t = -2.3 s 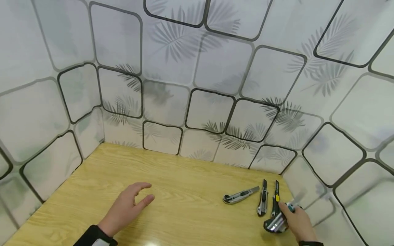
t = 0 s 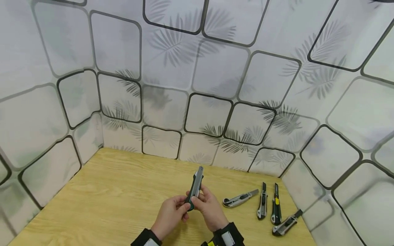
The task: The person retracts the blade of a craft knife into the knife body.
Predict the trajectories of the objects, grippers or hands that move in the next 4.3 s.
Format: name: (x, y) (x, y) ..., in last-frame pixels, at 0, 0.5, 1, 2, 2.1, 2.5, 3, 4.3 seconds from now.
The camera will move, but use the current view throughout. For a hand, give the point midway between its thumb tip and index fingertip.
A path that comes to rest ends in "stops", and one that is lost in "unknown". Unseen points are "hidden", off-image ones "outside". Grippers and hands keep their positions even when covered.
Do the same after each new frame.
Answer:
teal and silver craft knife: (195, 189) (168, 183) (145, 176) (143, 179) stops
silver craft knife: (238, 200) (238, 200) (243, 200) (199, 201) (198, 200) (197, 201) (197, 201) (171, 182)
left hand: (192, 202) (165, 197) (142, 185) (197, 213) (196, 217) (192, 221) (193, 222) (170, 196)
right hand: (194, 189) (209, 192) (232, 201) (199, 195) (197, 195) (200, 191) (200, 187) (192, 203)

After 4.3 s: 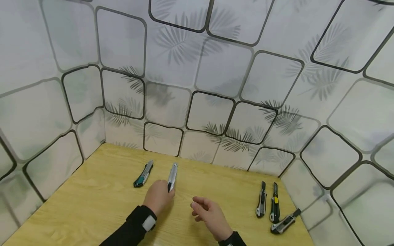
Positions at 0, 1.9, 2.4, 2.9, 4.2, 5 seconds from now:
silver craft knife: (172, 178) (157, 177) stops
black and silver craft knife: (284, 223) (280, 218) (247, 202) (201, 202) (196, 201) (194, 205)
left hand: (171, 193) (172, 193) (200, 212) (198, 218) (194, 216) (195, 219)
right hand: (193, 200) (279, 223) (244, 206) (201, 200) (193, 203) (193, 207)

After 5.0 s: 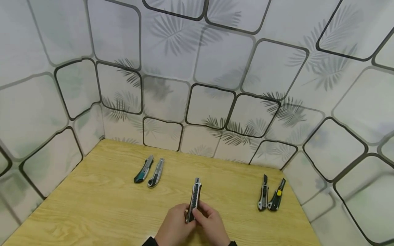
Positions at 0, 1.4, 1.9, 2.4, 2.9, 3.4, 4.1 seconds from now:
black and silver craft knife: (194, 202) (170, 176) stops
black craft knife with yellow slider: (277, 197) (277, 197) (277, 195) (276, 195) (205, 191) (205, 197) (197, 195)
left hand: (196, 215) (172, 193) (180, 200) (182, 200) (197, 207) (198, 214) (195, 211)
right hand: (194, 203) (269, 193) (278, 202) (271, 194) (204, 191) (206, 185) (194, 193)

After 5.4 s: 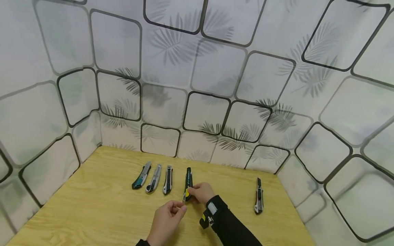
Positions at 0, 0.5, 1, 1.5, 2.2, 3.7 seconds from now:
silver craft knife with black grip: (259, 200) (259, 200) (259, 184) (236, 188) (188, 196) (188, 196)
left hand: (186, 205) (186, 205) (187, 206) (189, 202) (190, 177) (192, 183)
right hand: (188, 190) (188, 186) (250, 193) unknown

